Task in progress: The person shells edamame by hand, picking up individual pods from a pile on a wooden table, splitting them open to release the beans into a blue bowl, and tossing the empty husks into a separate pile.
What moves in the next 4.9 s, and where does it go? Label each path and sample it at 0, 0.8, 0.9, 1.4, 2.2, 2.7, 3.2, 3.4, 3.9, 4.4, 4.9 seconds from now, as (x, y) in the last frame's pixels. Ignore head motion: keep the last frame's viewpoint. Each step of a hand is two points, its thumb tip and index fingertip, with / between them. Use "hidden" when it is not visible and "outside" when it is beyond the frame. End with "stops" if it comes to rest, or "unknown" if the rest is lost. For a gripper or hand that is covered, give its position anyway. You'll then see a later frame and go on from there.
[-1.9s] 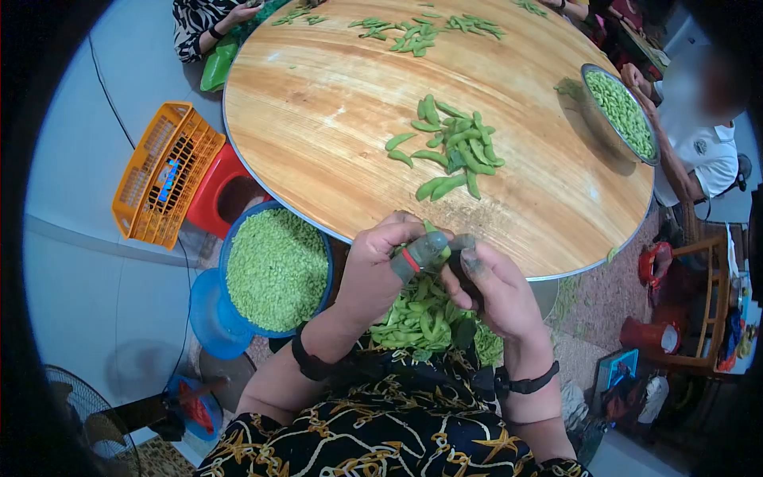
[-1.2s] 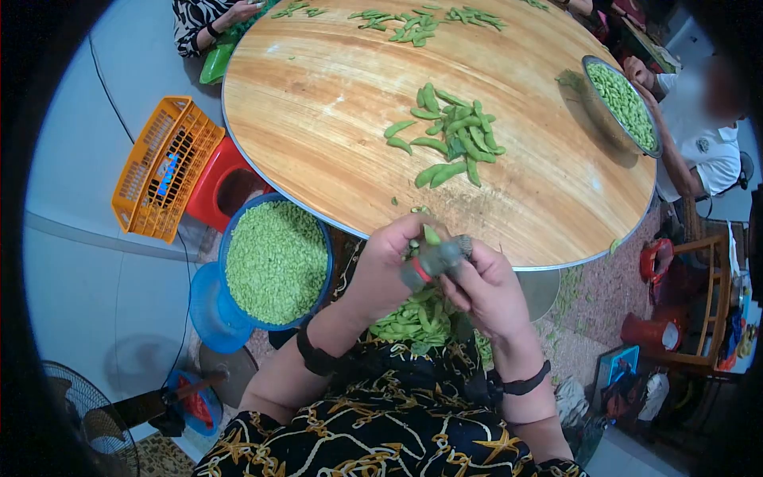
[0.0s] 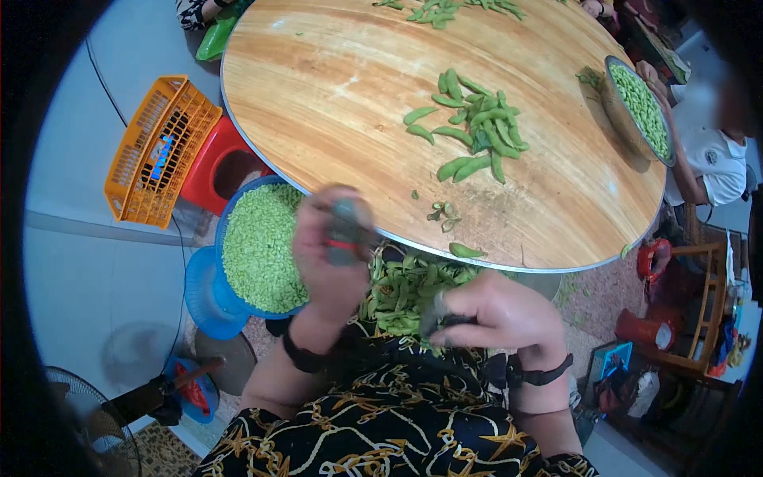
green edamame pod: (497, 167) (499, 167) (495, 179) (482, 202) (469, 244) (462, 265) (473, 252) (471, 243) (481, 341) hidden hidden
green edamame pod: (471, 168) (471, 168) (471, 168) (471, 168) (471, 168) (471, 168) (471, 168) (471, 168) (471, 168) (461, 148) (453, 188)
left hand: (346, 211)/(343, 195) (293, 199)/(292, 178) (390, 228)/(408, 198) (481, 223)/(483, 212) (470, 224)/(467, 231) (448, 239)/(463, 242) (465, 260)/(471, 241) (459, 247)/(466, 212) (414, 210)/(414, 193) (438, 192)/(444, 166) (460, 207)/(456, 194)
right hand: (441, 340)/(436, 330) (509, 189)/(520, 185) (510, 197)/(517, 194) (510, 236)/(488, 256) (491, 251)/(480, 271) (480, 255)/(460, 261) (486, 250)/(471, 256) (490, 234)/(482, 229) (481, 261)/(471, 255) (499, 176)/(505, 176) (500, 227)/(477, 253)

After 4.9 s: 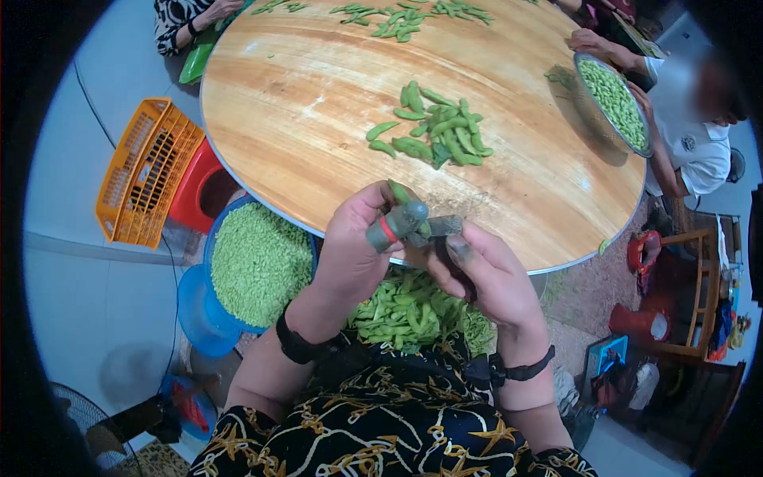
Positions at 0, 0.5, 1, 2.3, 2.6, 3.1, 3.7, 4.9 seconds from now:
green edamame pod: (405, 200) (409, 236) (408, 252) (423, 230) (399, 214) (433, 266) (424, 246) hidden
left hand: (408, 219)/(406, 206) (409, 249)/(417, 250) (401, 244)/(415, 249) (415, 242)/(433, 216) (385, 223)/(419, 200) (425, 286)/(424, 254) (425, 261)/(421, 239) (405, 240)/(410, 218)
right hand: (451, 235)/(431, 261) (437, 258)/(420, 272) (424, 272)/(403, 286) (443, 253)/(424, 253) (526, 267)/(502, 274) (433, 279)/(438, 272) (463, 228)/(467, 221) (474, 200)/(488, 197)

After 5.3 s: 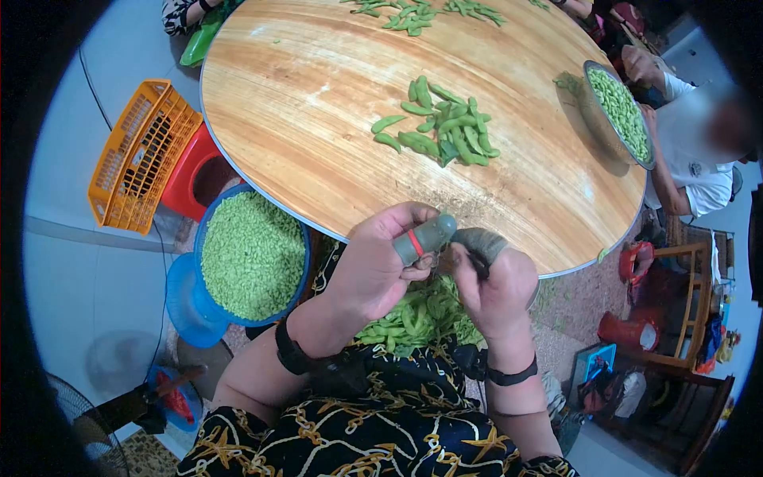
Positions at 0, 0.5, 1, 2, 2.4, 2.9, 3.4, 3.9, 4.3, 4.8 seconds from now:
green edamame pod: hidden hidden (470, 165) (448, 198) (452, 212) (455, 243) (449, 271) (538, 295) hidden hidden
green edamame pod: hidden hidden hidden (469, 172) (469, 172) (469, 172) (469, 172) (469, 172) (477, 164) (448, 197)
left hand: (427, 224)/(436, 214) (425, 246)/(429, 232) (438, 206)/(450, 195) (450, 229)/(449, 203) (440, 236)/(456, 201) (460, 259)/(462, 196) (458, 257)/(470, 234) (420, 210)/(424, 218) (426, 201)/(442, 191) (429, 216)/(436, 189)
right hand: (454, 249)/(466, 242) (470, 216)/(467, 213) (484, 184)/(480, 188) (462, 229)/(454, 234) (458, 226)/(460, 217) (468, 218)/(462, 210) (472, 219)/(462, 209) (529, 245)/(516, 234) (491, 181)/(498, 176) (469, 211)/(448, 231)

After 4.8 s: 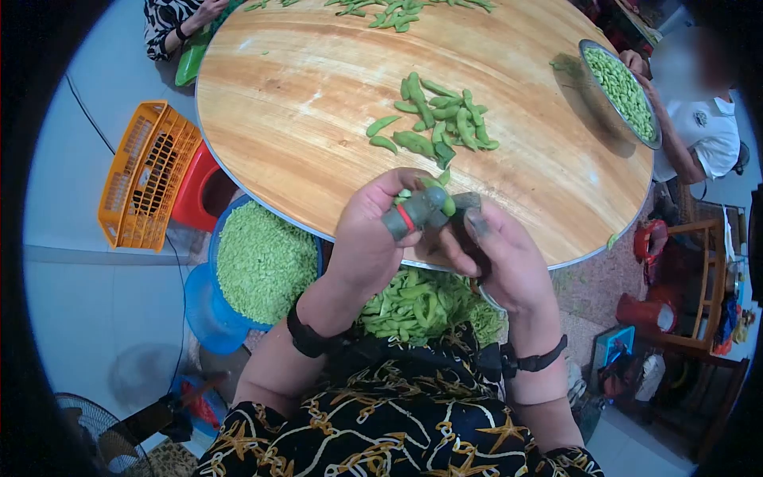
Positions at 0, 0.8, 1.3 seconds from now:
green edamame pod: (442, 198) (440, 233) (441, 235)
left hand: (425, 219)/(429, 191) (431, 232)/(441, 222) (438, 252)/(449, 211)
right hand: (465, 211)/(445, 232) (459, 239)/(442, 248) (473, 218)/(462, 217)

